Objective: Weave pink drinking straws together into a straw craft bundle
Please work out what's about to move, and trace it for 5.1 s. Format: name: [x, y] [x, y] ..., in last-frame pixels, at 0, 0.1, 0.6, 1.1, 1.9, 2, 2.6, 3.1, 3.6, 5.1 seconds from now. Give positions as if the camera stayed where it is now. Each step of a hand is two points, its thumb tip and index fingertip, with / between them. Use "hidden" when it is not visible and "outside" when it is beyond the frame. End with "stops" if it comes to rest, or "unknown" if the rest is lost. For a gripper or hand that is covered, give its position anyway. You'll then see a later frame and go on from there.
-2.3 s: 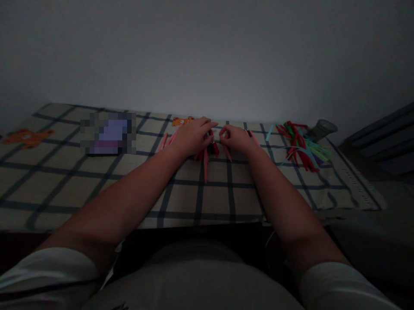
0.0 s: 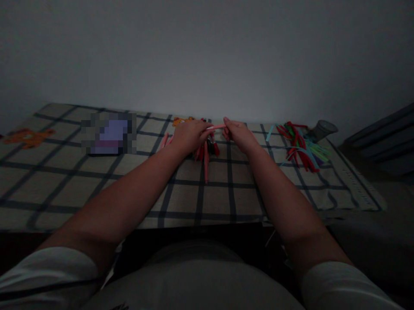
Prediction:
right hand: [214, 109]/[226, 130] [214, 109]/[225, 130] [214, 113]/[223, 131] [214, 120]/[220, 128] [215, 115]/[223, 128] [217, 118]/[223, 128] [221, 122]/[223, 125] stops

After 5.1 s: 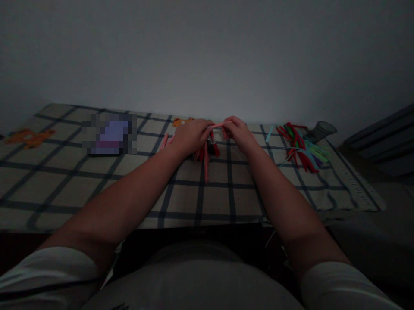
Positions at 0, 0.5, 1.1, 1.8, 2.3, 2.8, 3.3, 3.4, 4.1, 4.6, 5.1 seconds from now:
pink straw: [218, 126] [220, 126] [217, 127] [224, 122] [232, 117] [235, 117] [236, 120] [233, 124] [229, 134] hidden hidden
right hand: [221, 124]/[224, 126] [221, 124]/[223, 125] [214, 117]/[222, 131] [222, 122]/[225, 124] [227, 110]/[233, 119] [234, 109]/[238, 117] [228, 121]/[228, 127] [228, 124]/[227, 129] [223, 132]/[231, 137] [224, 120]/[226, 125] [217, 114]/[218, 123]

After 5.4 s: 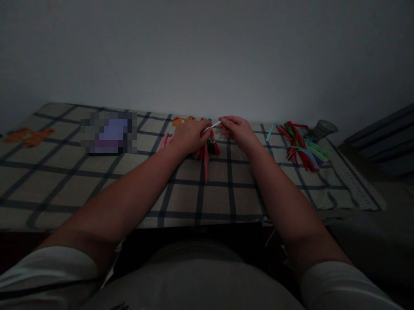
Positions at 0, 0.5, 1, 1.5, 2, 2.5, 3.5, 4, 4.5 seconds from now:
thin white straw: [215, 124] [217, 121] [215, 122] [223, 115] [224, 116] [221, 118] [222, 117] [220, 117] [216, 121]
left hand: [209, 129]/[209, 127] [209, 128]/[209, 125] [211, 129]/[211, 120] [209, 123]/[210, 122] [208, 122]/[212, 120] [205, 123]/[211, 116] [210, 124]/[212, 121] stops
right hand: [216, 118]/[218, 122] [216, 118]/[219, 123] [213, 115]/[216, 122] [231, 103]/[229, 109] [231, 104]/[227, 112] [227, 104]/[225, 113] [230, 105]/[229, 111] [221, 106]/[224, 115] [213, 116]/[217, 123]

